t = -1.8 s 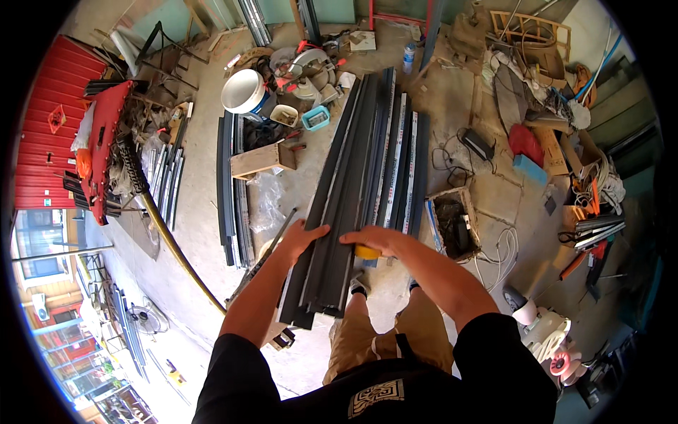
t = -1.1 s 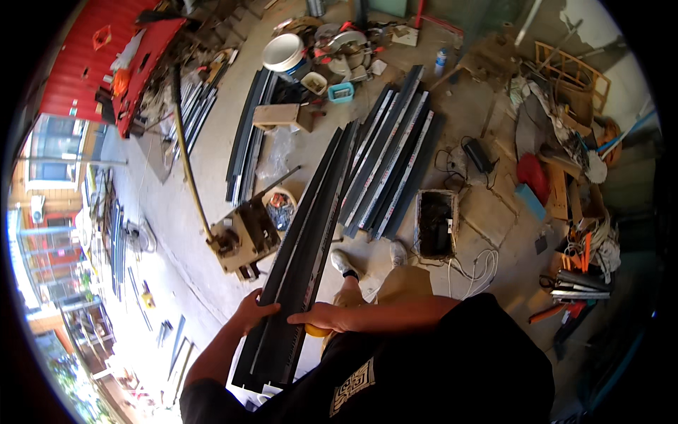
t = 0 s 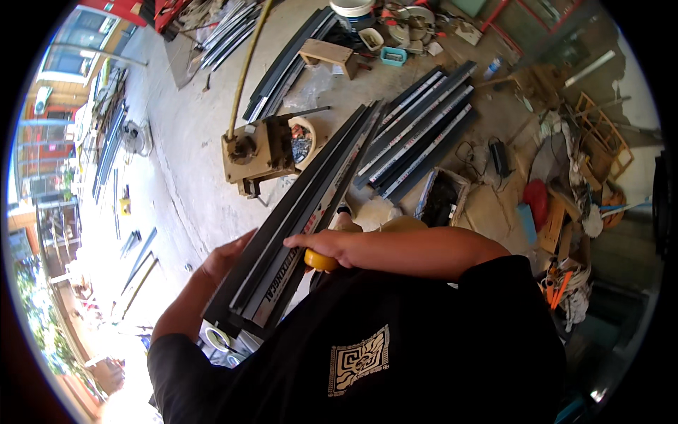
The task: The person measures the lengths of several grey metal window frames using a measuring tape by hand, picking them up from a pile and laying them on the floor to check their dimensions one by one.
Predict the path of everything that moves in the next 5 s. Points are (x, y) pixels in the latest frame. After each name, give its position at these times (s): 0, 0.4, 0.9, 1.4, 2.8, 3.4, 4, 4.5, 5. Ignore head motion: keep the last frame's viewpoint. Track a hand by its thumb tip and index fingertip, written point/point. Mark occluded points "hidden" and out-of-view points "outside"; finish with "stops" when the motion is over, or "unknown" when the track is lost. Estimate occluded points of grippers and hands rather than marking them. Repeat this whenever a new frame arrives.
wide grey metal frame profiles: (281, 212) (249, 179) (275, 99) (264, 39) (72, 268) (142, 353) (164, 324) (158, 317) (134, 301)
grey metal frame profiles with white label: (307, 225) (285, 204) (356, 103) (337, 13) (103, 334) (149, 359) (160, 307) (158, 299) (132, 288)
yellow tape measure: (320, 260) (344, 194) (363, 130) (383, 69) (275, 314) hidden hidden hidden hidden
left hand: (243, 240)/(271, 229) (215, 157)/(260, 142) (270, 165)/(256, 75) (301, 80)/(236, 34) (146, 345)/(98, 281) (167, 378)/(148, 353) (175, 336)/(165, 321) (163, 321)/(163, 308) (136, 310)/(136, 297)
right hand: (286, 241)/(289, 251) (303, 157)/(309, 197) (364, 64)/(353, 94) (352, 42)/(356, 59) (237, 299)/(195, 227) (194, 362)/(169, 341) (188, 324)/(174, 308) (180, 308)/(169, 289) (148, 303)/(146, 290)

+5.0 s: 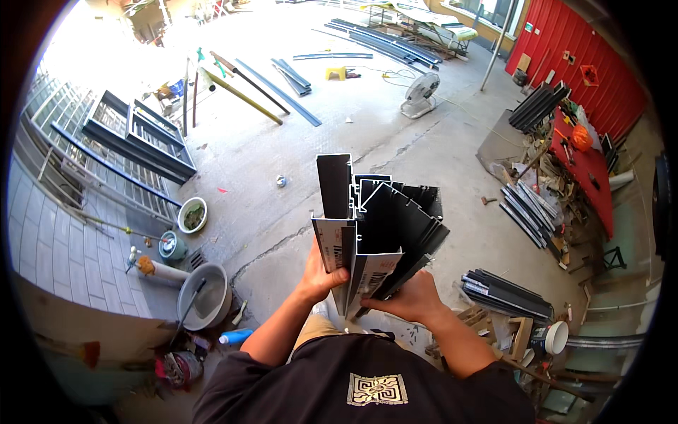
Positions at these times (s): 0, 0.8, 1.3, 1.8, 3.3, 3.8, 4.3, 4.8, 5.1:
wide grey metal frame profiles: (337, 217) (339, 89) (381, 64) (427, 52) (505, 48) (499, 36) (492, 31) (484, 25) (479, 24)
grey metal frame profiles with white label: (390, 242) (388, 99) (419, 68) (459, 55) (503, 32) (496, 21) (491, 18) (486, 14) (478, 13)
left hand: (350, 267)/(336, 214) (374, 78)/(375, 77) (412, 54)/(399, 54) (448, 47)/(441, 46) (493, 26)/(491, 23) (487, 18)/(484, 14) (484, 15)/(479, 12) (479, 11)/(473, 8) (471, 11)/(467, 8)
right hand: (365, 296)/(380, 273) (393, 125)/(403, 112) (415, 81)/(420, 78) (454, 60)/(462, 60) (490, 40)/(493, 40) (485, 29)/(487, 28) (482, 24)/(483, 24) (479, 21)/(478, 21) (472, 20)/(472, 20)

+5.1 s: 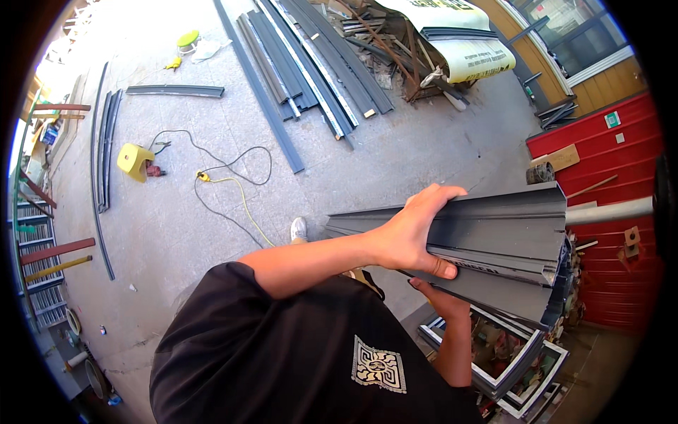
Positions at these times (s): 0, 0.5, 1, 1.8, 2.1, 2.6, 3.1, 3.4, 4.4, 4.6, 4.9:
wide grey metal frame profiles: (485, 225) (508, 157) (500, 97) (374, 154) (366, 166) (364, 177) (369, 164) stops
grey metal frame profiles with white label: (493, 291) (525, 193) (540, 124) (402, 145) (402, 163) (409, 182) (401, 185) (403, 181) (394, 173) stops
left hand: (454, 273)/(466, 193) (508, 135)/(500, 96) (505, 89)/(488, 56) (354, 138)/(363, 133) (330, 169)/(337, 160) (318, 187)/(322, 182) (319, 187)/(327, 190) (342, 161)/(340, 171) (358, 185)/(355, 195) stops
right hand: (414, 279)/(432, 254) (470, 171)/(480, 155) (498, 104)/(502, 92) (407, 134)/(403, 117) (401, 144)/(394, 128) (399, 163)/(389, 150) (394, 168)/(386, 158) (388, 172)/(384, 167) (380, 178)/(376, 172) stops

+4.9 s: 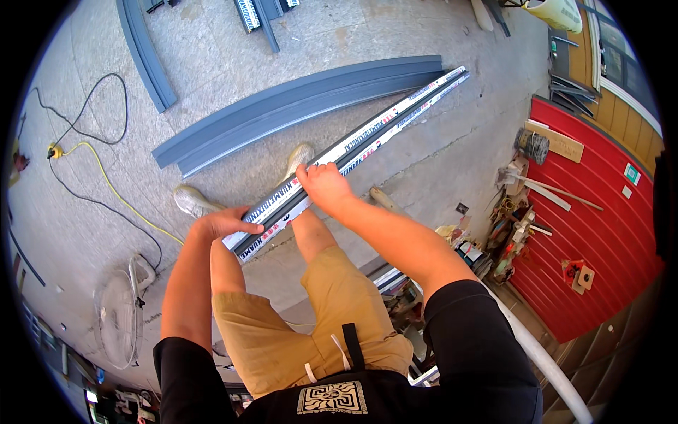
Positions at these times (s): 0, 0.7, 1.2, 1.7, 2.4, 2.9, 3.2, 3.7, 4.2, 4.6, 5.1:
grey metal frame profiles with white label: (347, 151) (363, 157) (362, 128) (351, 127) (329, 120) (320, 120) (320, 117) (340, 119) stops
yellow tape measure: hidden hidden (369, 272) (369, 274) (348, 280) (343, 276) (339, 272) (340, 258) (359, 285) (371, 330) (380, 295)
left hand: (263, 229)/(261, 216) (279, 244)/(270, 205) (266, 214)/(257, 170) (256, 201)/(250, 152) (231, 193)/(231, 147) (214, 169)/(224, 127) (203, 165)/(210, 127) (213, 214)/(197, 187) (183, 292)/(168, 275) (108, 300)/(102, 278) (145, 348)/(140, 336)
right hand: (314, 182)/(308, 167) (337, 202)/(332, 161) (356, 248)/(360, 232) (360, 251)/(364, 235) (338, 260)/(343, 244) (333, 260)/(340, 245) (330, 257)/(336, 243) (328, 251)/(335, 238) (362, 259)/(368, 252) (370, 311)/(374, 307) (378, 280)/(378, 269)

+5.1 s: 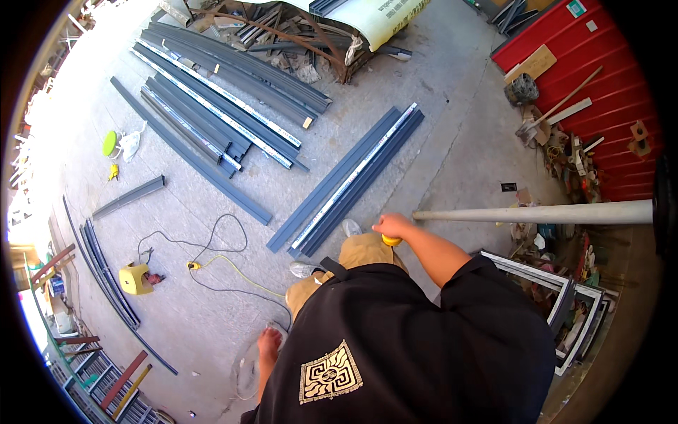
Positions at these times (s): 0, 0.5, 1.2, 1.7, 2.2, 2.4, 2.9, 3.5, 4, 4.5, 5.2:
yellow tape measure: (391, 240) (439, 234) (416, 209) hidden hidden hidden hidden hidden hidden (413, 229) (409, 237)
left hand: (270, 327)/(268, 323) (292, 295)/(289, 292) (311, 320)/(313, 318) (308, 315)/(308, 312) (302, 313)/(303, 311) (300, 311)/(302, 308) (304, 316)/(306, 315) (306, 319)/(308, 317) (305, 320)/(306, 317) (307, 325)/(307, 322) (301, 329)/(302, 326)
right hand: (375, 226)/(383, 227) (420, 225)/(428, 222) (397, 203)/(403, 202) (390, 211)/(396, 206) (396, 219)/(403, 218) (398, 218)/(405, 217) (393, 218)/(399, 215) (392, 221)/(400, 217) (392, 226)/(400, 222) (392, 227)/(400, 224) (385, 231)/(394, 228)

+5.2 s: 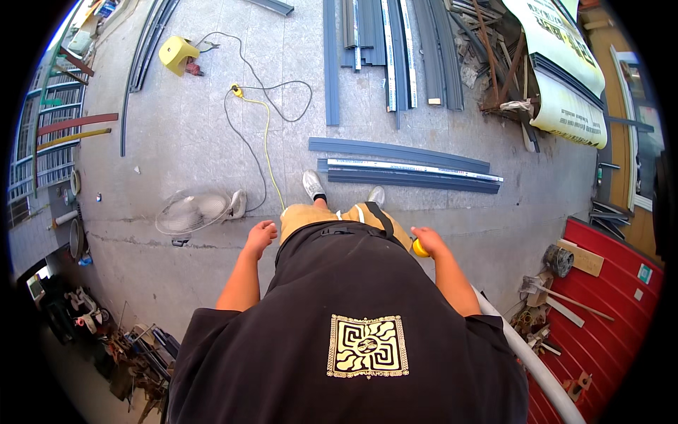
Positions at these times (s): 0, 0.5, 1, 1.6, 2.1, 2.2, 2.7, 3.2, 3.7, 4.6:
yellow tape measure: (420, 248) (419, 248) (425, 254) (406, 244) (418, 249) (421, 250) (444, 248) (436, 230) (404, 208) (281, 92)
left hand: (274, 223)/(273, 221) (272, 216)/(272, 214) (275, 223)/(274, 221) (260, 215)/(260, 213) (275, 215)/(274, 212) (283, 220)/(281, 217) (305, 249)/(303, 245) (297, 243)/(296, 240) (259, 258)/(260, 255) (201, 223)/(206, 222)
right hand: (413, 226)/(415, 231) (409, 226)/(412, 231) (413, 227)/(417, 233) (397, 220)/(401, 225) (412, 229)/(416, 235) (416, 233)/(419, 238) (438, 233)/(440, 238) (425, 212)/(429, 215) (387, 192)/(397, 193) (257, 90)/(272, 86)

